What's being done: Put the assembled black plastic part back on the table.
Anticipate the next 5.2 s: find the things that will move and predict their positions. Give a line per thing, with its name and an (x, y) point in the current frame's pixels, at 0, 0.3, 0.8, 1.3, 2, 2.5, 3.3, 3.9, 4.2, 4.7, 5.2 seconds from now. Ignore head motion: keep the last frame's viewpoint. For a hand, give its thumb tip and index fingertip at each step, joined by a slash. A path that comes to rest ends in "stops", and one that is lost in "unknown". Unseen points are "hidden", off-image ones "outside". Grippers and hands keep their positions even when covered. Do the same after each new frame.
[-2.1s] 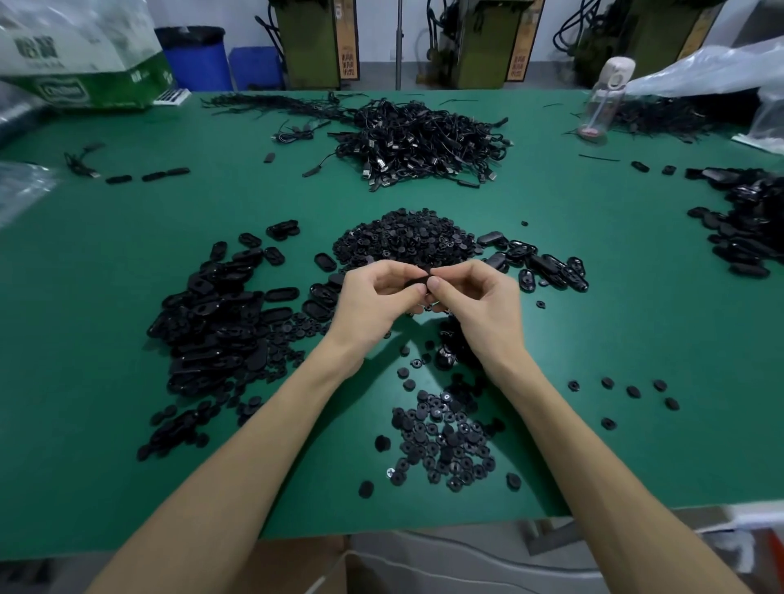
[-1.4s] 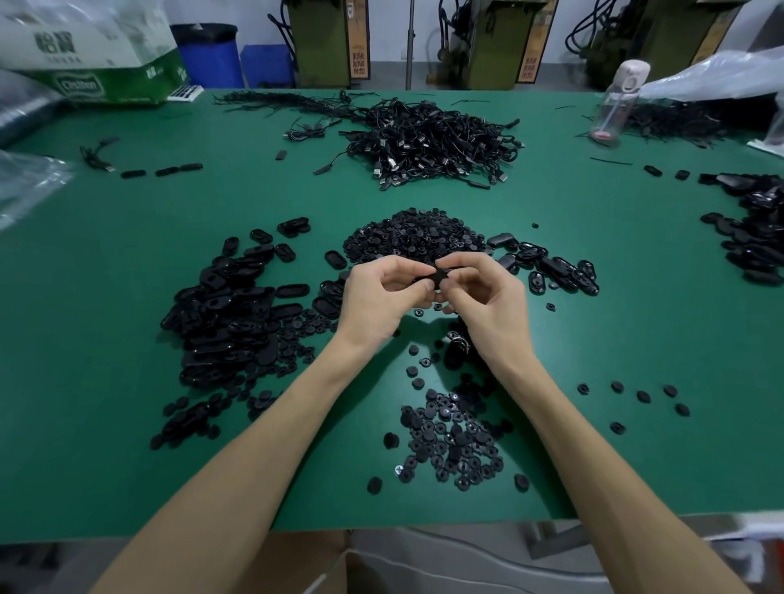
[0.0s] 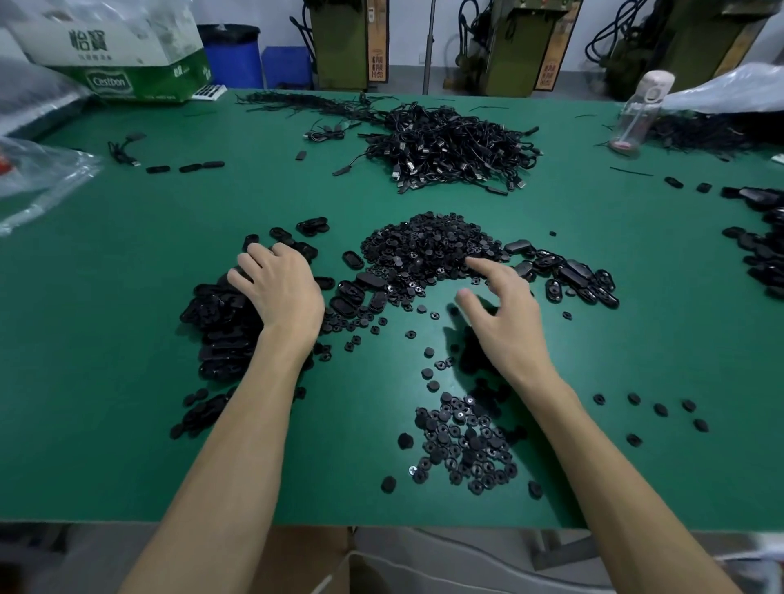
black oval plastic shell: hidden hidden hidden (294, 240) (417, 266) (421, 277) (443, 279) (453, 282) (448, 278) (453, 284) (441, 287)
left hand: (287, 275)/(277, 267) (308, 250)/(294, 247) (295, 261)/(290, 251) (305, 258)/(299, 248) (405, 260)/(413, 252) (409, 266)/(423, 267) (431, 279)/(429, 276) (452, 294)/(447, 280) (446, 289)/(443, 274) (447, 290)/(444, 280) (439, 297)/(442, 284)
right hand: (463, 289)/(469, 257) (408, 320)/(410, 268) (435, 312)/(429, 308) (443, 308)/(442, 311) (461, 289)/(451, 285) (455, 290)/(453, 286) (458, 290)/(459, 285) (462, 290)/(462, 287) (461, 289)/(456, 282) (465, 287)/(455, 273) (453, 295)/(455, 282)

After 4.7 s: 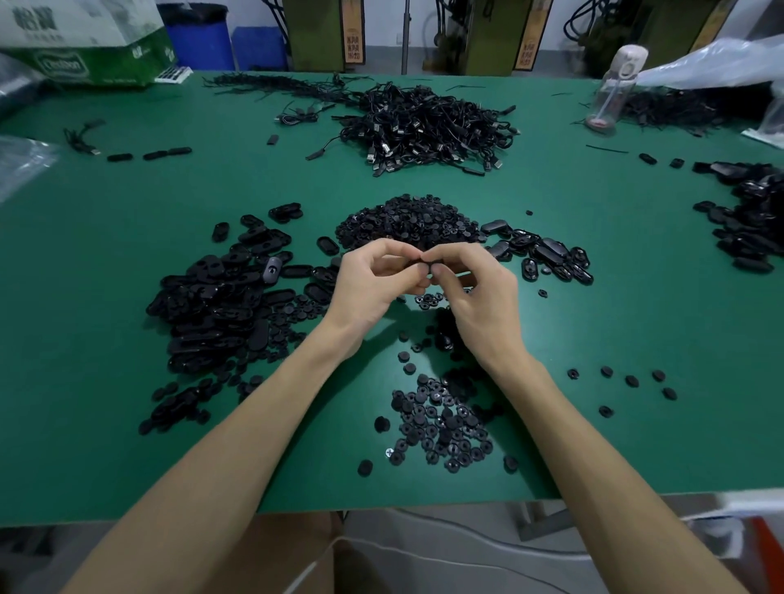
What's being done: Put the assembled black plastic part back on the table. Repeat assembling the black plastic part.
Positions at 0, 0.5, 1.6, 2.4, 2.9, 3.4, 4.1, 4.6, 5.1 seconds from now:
black oval plastic shell: (428, 266) (415, 269) (504, 245) hidden hidden hidden hidden hidden hidden
black oval plastic shell: hidden hidden hidden (323, 240) (409, 266) (410, 262) (416, 257) stops
left hand: (421, 272)/(419, 262) (414, 279)/(417, 265) (291, 270)/(289, 233) (310, 236)/(323, 218) (407, 266)/(413, 251) (410, 269)/(410, 251) (414, 258)/(409, 253) (416, 273)/(421, 257) (414, 270)/(419, 251)
right hand: (440, 268)/(428, 254) (428, 277)/(429, 263) (497, 248)/(503, 229) (409, 292)/(408, 270) (443, 287)/(430, 272) (454, 269)/(434, 265) (459, 262)/(442, 263) (447, 269)/(436, 255) (440, 269)/(436, 261)

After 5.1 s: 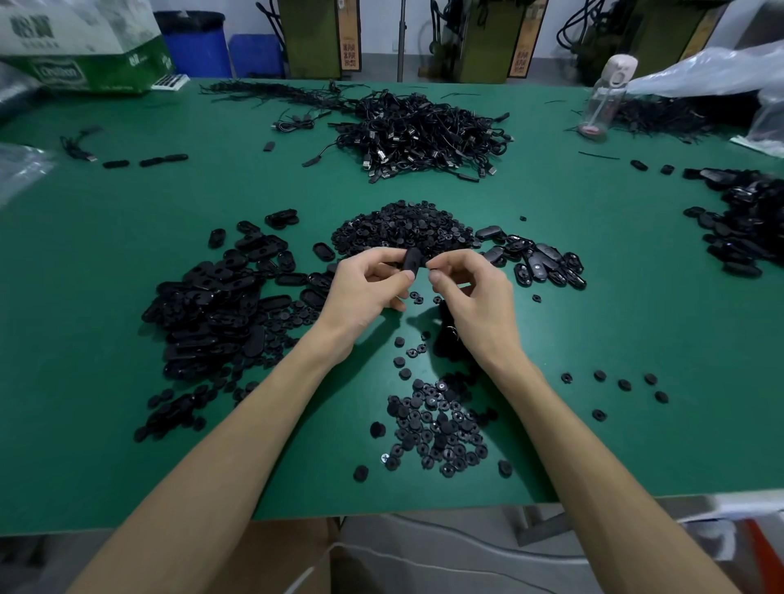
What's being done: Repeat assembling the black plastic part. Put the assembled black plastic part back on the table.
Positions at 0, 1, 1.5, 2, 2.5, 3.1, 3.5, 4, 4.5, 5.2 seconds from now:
black oval plastic shell: (412, 261) (422, 268) (425, 269) (425, 270) (417, 271) (415, 272) (409, 276) (437, 254) (479, 262) (534, 271)
left hand: (409, 276)/(414, 257) (417, 276)/(411, 272) (422, 279)/(421, 266) (419, 278)/(422, 267) (415, 282)/(417, 267) (413, 281)/(416, 269) (411, 282)/(419, 271) (395, 254)/(399, 246) (279, 268)/(276, 278) (265, 272)/(261, 265)
right hand: (435, 274)/(431, 267) (432, 277)/(433, 271) (433, 275)/(435, 272) (423, 276)/(437, 275) (426, 275)/(431, 275) (426, 276)/(427, 275) (424, 282)/(426, 278) (455, 264)/(453, 251) (509, 263)/(538, 236) (395, 301)/(390, 280)

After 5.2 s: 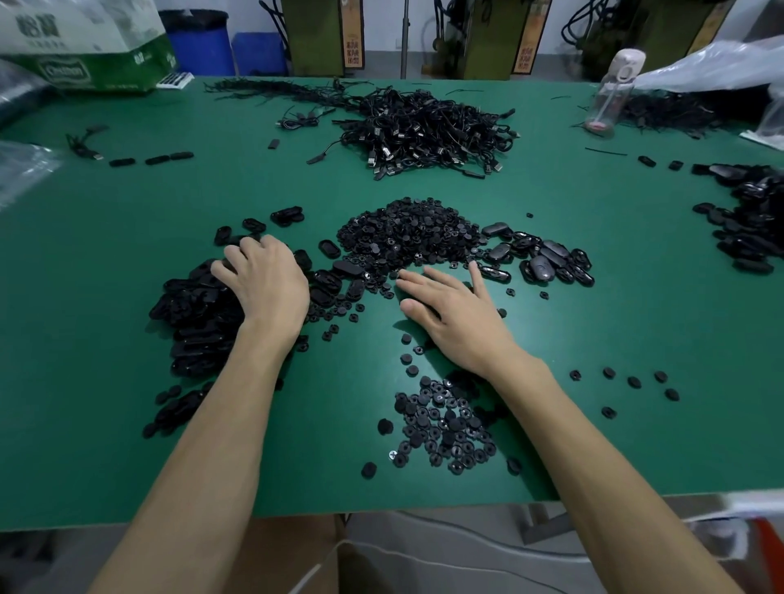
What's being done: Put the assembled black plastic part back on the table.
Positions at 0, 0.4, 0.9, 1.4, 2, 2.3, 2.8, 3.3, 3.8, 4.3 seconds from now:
black oval plastic shell: hidden hidden (397, 257) (418, 265) (419, 266) (424, 263) (433, 260) (437, 259) (430, 264) (417, 268)
left hand: (271, 269)/(267, 262) (283, 262)/(289, 248) (392, 257)/(393, 243) (405, 257)/(406, 261) (406, 258)/(404, 260) (412, 263)/(410, 265) (424, 269)/(420, 267) (426, 268)/(430, 250) (422, 275)/(421, 265) (417, 275)/(422, 264)
right hand: (401, 298)/(396, 277) (431, 296)/(419, 293) (447, 274)/(432, 274) (453, 280)/(443, 259) (435, 272)/(443, 254) (434, 276)/(439, 258) (437, 272)/(448, 254) (438, 268)/(449, 253) (435, 274)/(436, 264) (429, 276)/(433, 268)

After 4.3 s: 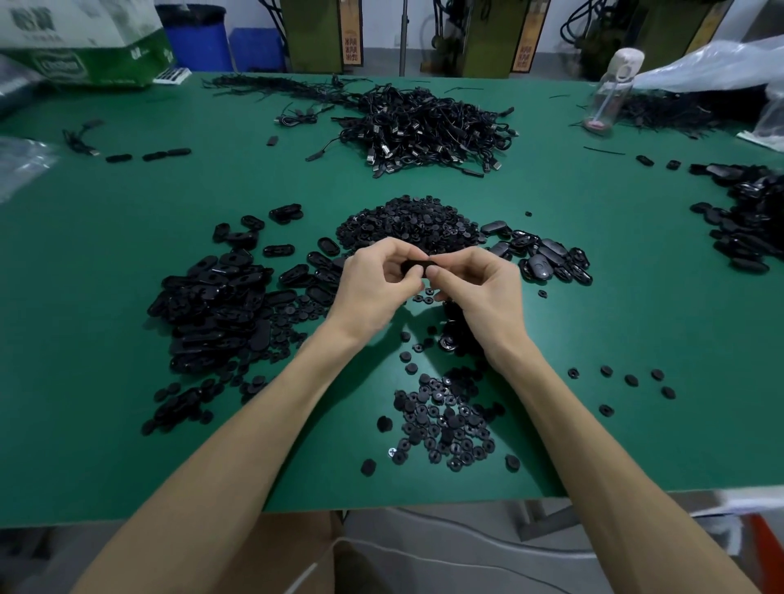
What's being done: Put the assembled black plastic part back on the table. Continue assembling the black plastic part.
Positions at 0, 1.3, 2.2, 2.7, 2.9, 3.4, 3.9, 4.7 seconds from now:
black oval plastic shell: hidden hidden (407, 261) (413, 257) (413, 254) (413, 259) (420, 250) (427, 259)
left hand: (416, 273)/(421, 262) (247, 281)/(247, 266) (400, 255)/(395, 252) (401, 248)/(396, 252) (402, 246)/(395, 252) (404, 248)/(399, 253) (408, 257)/(402, 253) (423, 274)/(422, 258)
right hand: (429, 274)/(432, 267) (417, 286)/(424, 271) (432, 270)/(434, 268) (436, 259)/(437, 259) (435, 260)/(433, 259) (425, 267)/(413, 253) (441, 260)/(427, 246) (438, 266)/(441, 261)

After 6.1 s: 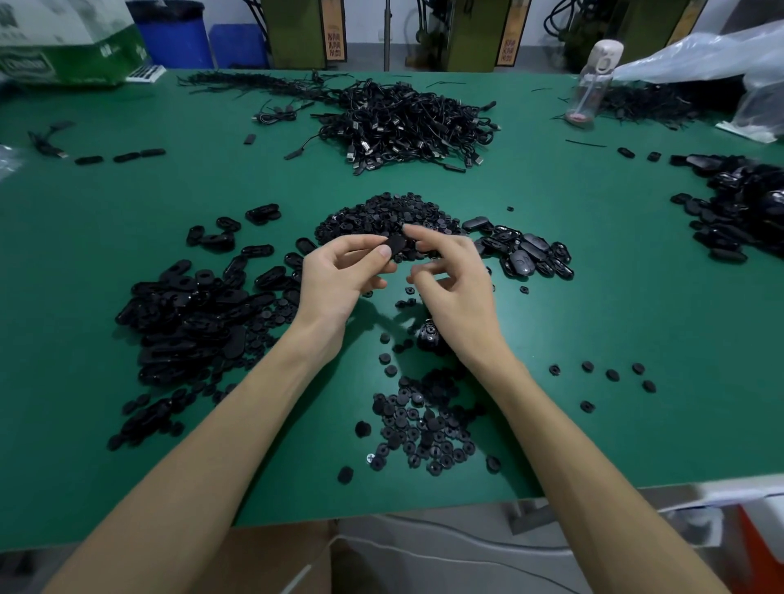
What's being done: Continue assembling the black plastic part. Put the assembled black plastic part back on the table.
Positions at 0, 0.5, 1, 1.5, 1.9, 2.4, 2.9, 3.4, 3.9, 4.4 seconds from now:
black oval plastic shell: (397, 242) (411, 251) (401, 262) (409, 261) (490, 237) hidden hidden hidden hidden hidden
black oval plastic shell: hidden hidden hidden hidden hidden hidden (336, 222) (342, 221) (338, 232) (355, 237)
heap of small black plastic buttons: (388, 219) (388, 219) (388, 219) (388, 219) (388, 219) (388, 219) (388, 219) (388, 219) (375, 239) (377, 304)
left hand: (386, 253)/(384, 244) (402, 260)/(400, 253) (394, 271)/(399, 262) (400, 264)/(402, 256) (228, 258)/(232, 251) (189, 277)/(211, 259) (334, 221)/(342, 213) (345, 220)/(350, 211) (340, 233)/(347, 222) (350, 235)/(357, 224)
right hand: (420, 267)/(408, 228) (423, 256)/(417, 250) (411, 269)/(409, 263) (423, 263)/(407, 252) (486, 243)/(499, 220) (431, 259)/(433, 238) (391, 277)/(399, 254) (347, 207)/(362, 170) (356, 226)/(366, 212) (349, 280)/(357, 268)

